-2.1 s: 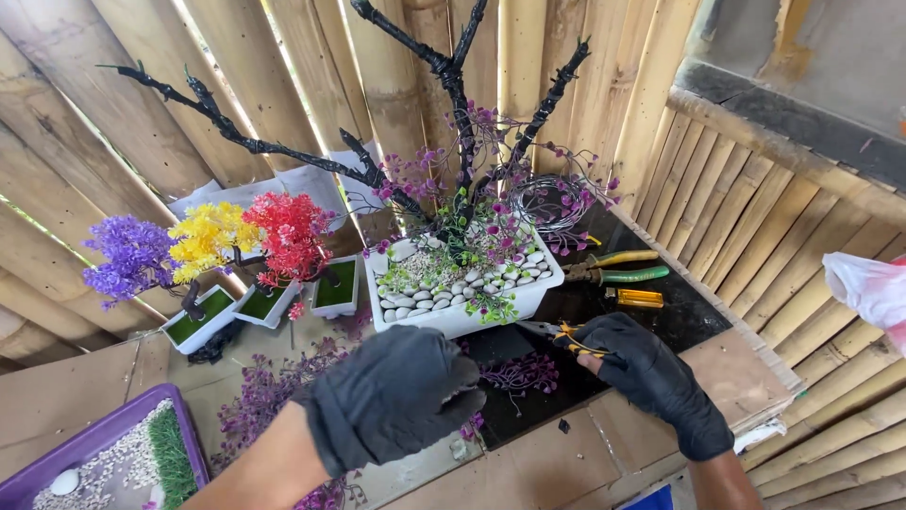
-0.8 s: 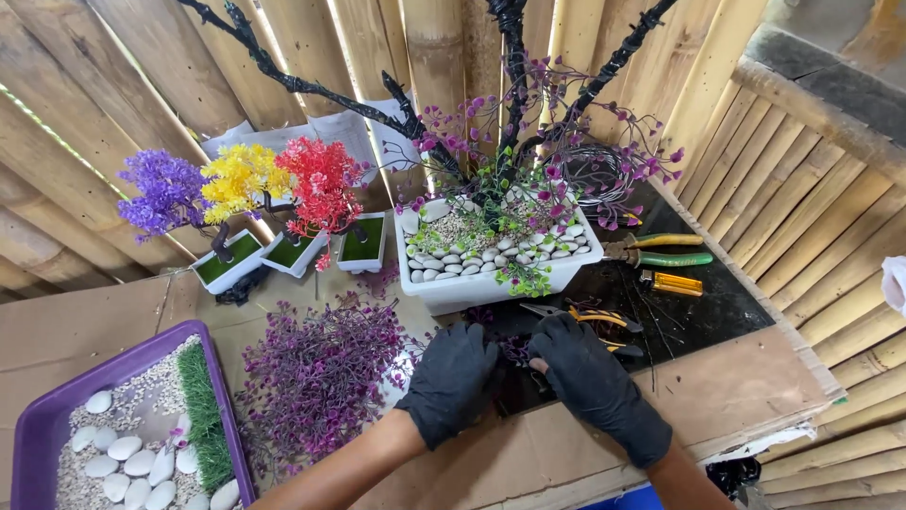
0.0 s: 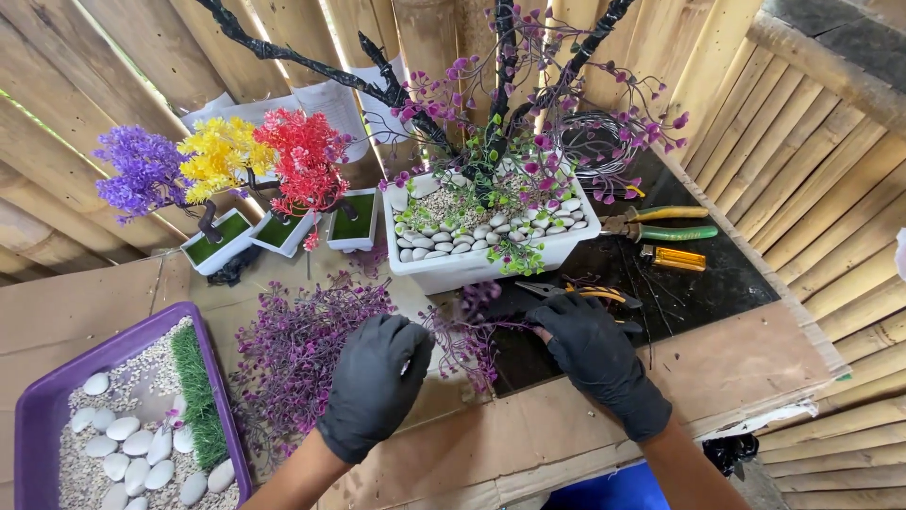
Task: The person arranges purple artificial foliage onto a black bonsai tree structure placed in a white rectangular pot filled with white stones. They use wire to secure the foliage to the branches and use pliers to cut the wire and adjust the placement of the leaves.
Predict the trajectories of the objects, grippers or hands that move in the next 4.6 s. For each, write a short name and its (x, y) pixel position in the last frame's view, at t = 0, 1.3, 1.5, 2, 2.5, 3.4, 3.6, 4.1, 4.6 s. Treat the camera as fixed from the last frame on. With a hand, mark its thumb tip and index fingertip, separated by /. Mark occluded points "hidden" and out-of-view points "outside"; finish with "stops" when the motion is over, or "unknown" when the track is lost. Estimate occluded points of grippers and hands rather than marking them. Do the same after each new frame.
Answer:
purple artificial foliage sprig: (478, 320) outside (878, 14) (870, 16) (747, 21) (740, 22) (736, 26) (719, 32) (709, 34)
left hand: (431, 339)/(420, 353) (624, 74)/(607, 108) (629, 38)/outside (632, 20)/outside (590, 45)/(588, 3) (586, 45)/outside (590, 41)/outside (587, 39)/(589, 10) (593, 37)/(589, 1)
right hand: (541, 328)/(530, 312) (661, 87)/(665, 82) (655, 53)/(658, 54) (645, 67)/(644, 66) (614, 55)/(615, 52) (617, 50)/(616, 46) (618, 52)/(614, 46) (607, 57)/(604, 48) (603, 52)/(598, 42)

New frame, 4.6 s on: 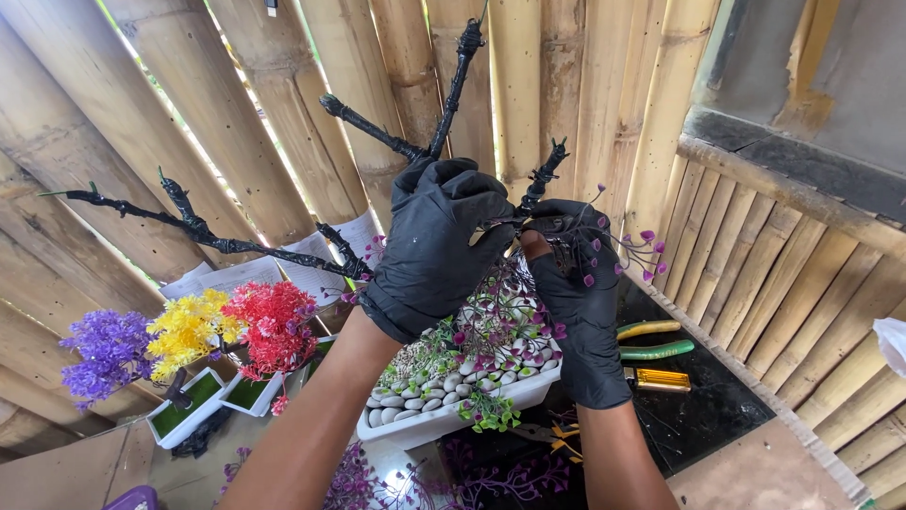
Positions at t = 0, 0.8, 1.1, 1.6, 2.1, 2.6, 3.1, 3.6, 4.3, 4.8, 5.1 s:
purple artificial foliage sprig: (609, 246) (613, 253) (610, 254) (610, 255) (606, 257) (608, 257) (603, 260) (594, 280) (581, 289) stops
left hand: (523, 219)/(512, 195) (527, 222)/(514, 199) (529, 221)/(513, 195) (513, 229)/(511, 222) (516, 234)/(515, 224) (533, 232)/(521, 197) (507, 225)/(507, 231) (533, 227)/(520, 197) (515, 232)/(517, 223) stops

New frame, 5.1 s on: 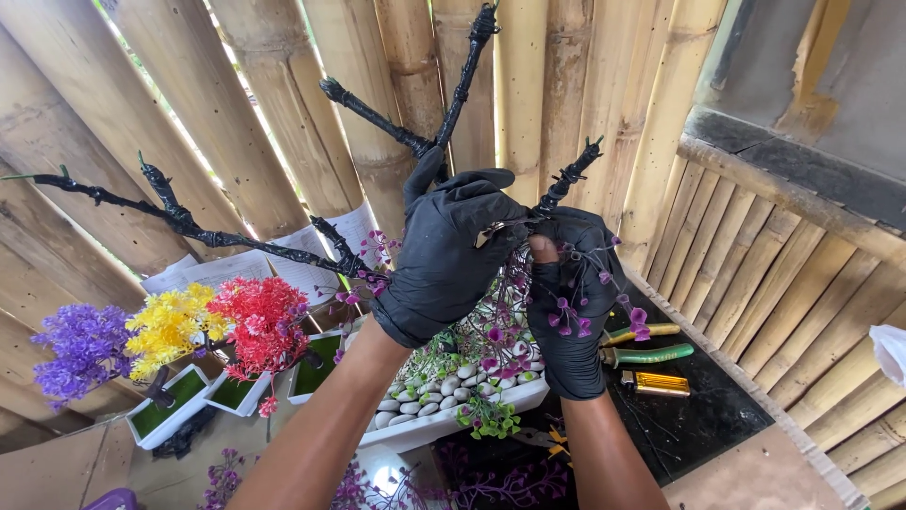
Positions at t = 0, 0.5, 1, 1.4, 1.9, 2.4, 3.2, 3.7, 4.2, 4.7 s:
needle-nose pliers with orange and black handles: (556, 442) (556, 442) (556, 442) (556, 442) (556, 442) (556, 442) (648, 421) (706, 345) (609, 288) (606, 285)
purple artificial foliage sprig: (589, 292) (589, 287) (594, 287) (600, 285) (579, 292) (581, 292) (591, 287) (581, 282) (572, 284) (568, 278)
left hand: (521, 226)/(525, 225) (525, 224)/(523, 225) (506, 221)/(508, 219) (530, 226)/(515, 186) (517, 224)/(516, 217) stops
right hand: (526, 229)/(539, 223) (536, 231)/(543, 225) (525, 229)/(539, 229) (532, 235)/(535, 226) (719, 318)/(709, 320) outside/(540, 491) (687, 463)/(665, 443) (734, 398)/(705, 394) (633, 320)/(631, 328) (639, 304)/(630, 337)

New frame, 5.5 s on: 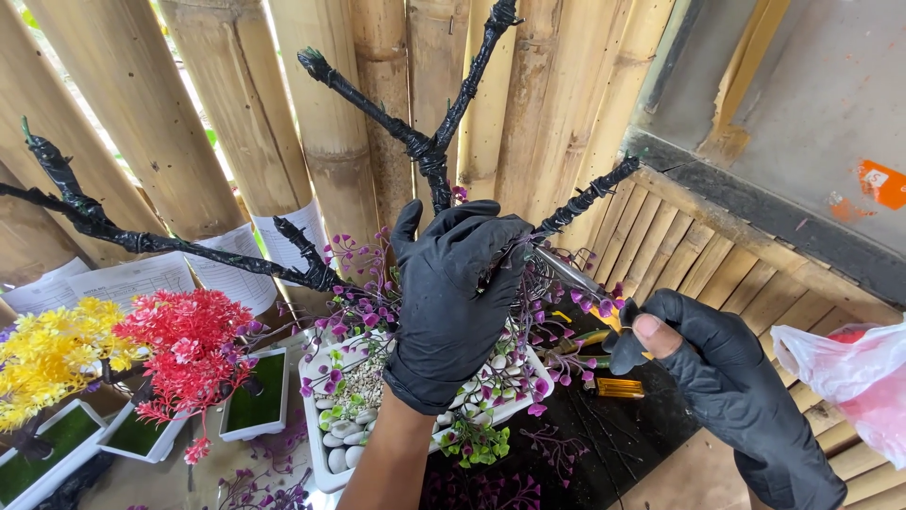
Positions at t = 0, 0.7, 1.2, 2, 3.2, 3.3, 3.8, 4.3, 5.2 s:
purple artificial foliage sprig: (578, 297) (581, 298) (581, 307) (580, 303) (581, 308) (582, 308) (582, 311) stops
right hand: (640, 320)/(624, 355) (647, 315)/(643, 359) (621, 352)/(625, 346) (635, 335)/(620, 373) (637, 334)/(625, 378) (637, 335)/(633, 378) (622, 349)/(623, 354) (616, 356)/(638, 360) (629, 344)/(610, 376)

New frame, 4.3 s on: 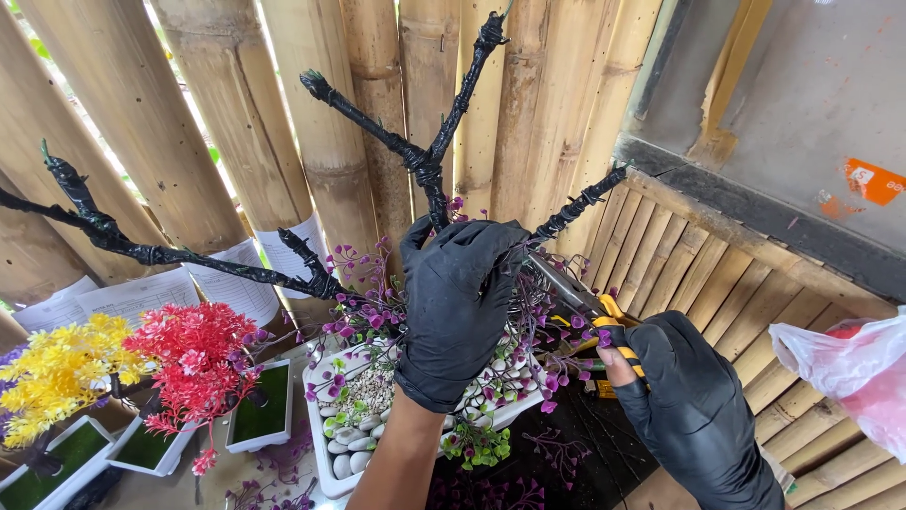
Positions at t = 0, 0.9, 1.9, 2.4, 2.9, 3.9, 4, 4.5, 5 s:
needle-nose pliers with orange and black handles: (597, 315) (596, 316) (598, 316) (595, 313) (599, 309) (616, 294) (611, 294) (619, 305) (611, 311)
right hand: (610, 353)/(632, 356) (621, 340)/(605, 372) (633, 335)/(616, 377) (629, 333)/(611, 375) (633, 325)/(618, 372) (646, 311)/(645, 330) (644, 321)/(635, 324) (635, 348)/(652, 336) (629, 354)/(636, 334)

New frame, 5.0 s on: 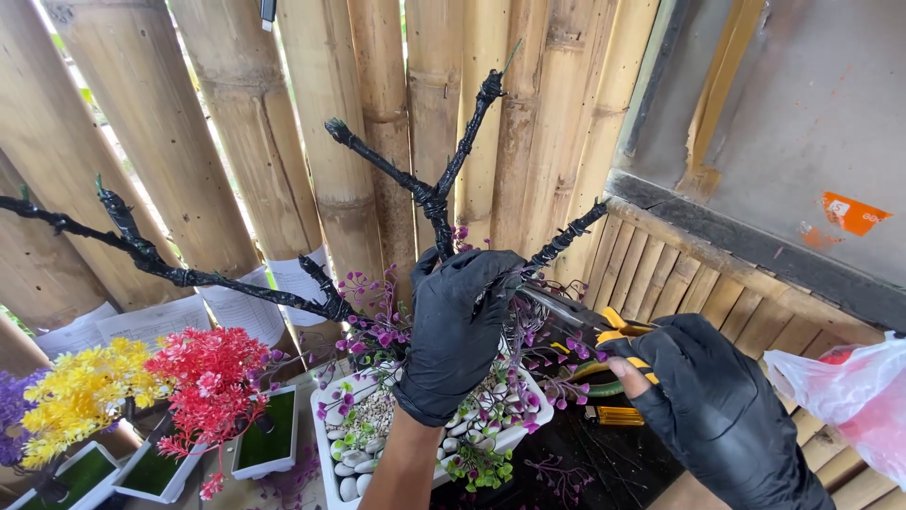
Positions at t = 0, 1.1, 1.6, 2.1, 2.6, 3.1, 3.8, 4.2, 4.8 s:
needle-nose pliers with orange and black handles: (600, 327) (562, 469) stops
purple artificial foliage sprig: (563, 340) (559, 316) (564, 316) (580, 318) (579, 319) (580, 321) (586, 326) (580, 322) (570, 333)
purple artificial foliage sprig: (502, 507) (502, 507) (502, 507) (502, 507) (502, 507) outside (723, 262) (687, 301) (652, 292)
left hand: (515, 274)/(523, 265) (523, 275)/(519, 260) (523, 278)/(518, 260) (510, 287)/(522, 255) (523, 281)/(523, 241) (520, 285)/(525, 259) (526, 289)/(523, 250) (527, 289)/(519, 248) (525, 283)/(515, 243)
right hand: (618, 368)/(625, 350) (564, 496)/(572, 474) outside outside (565, 505)/(573, 509) (599, 509)/(574, 505) (664, 298)/(666, 283) (606, 261)/(612, 247) (572, 260)/(568, 261)

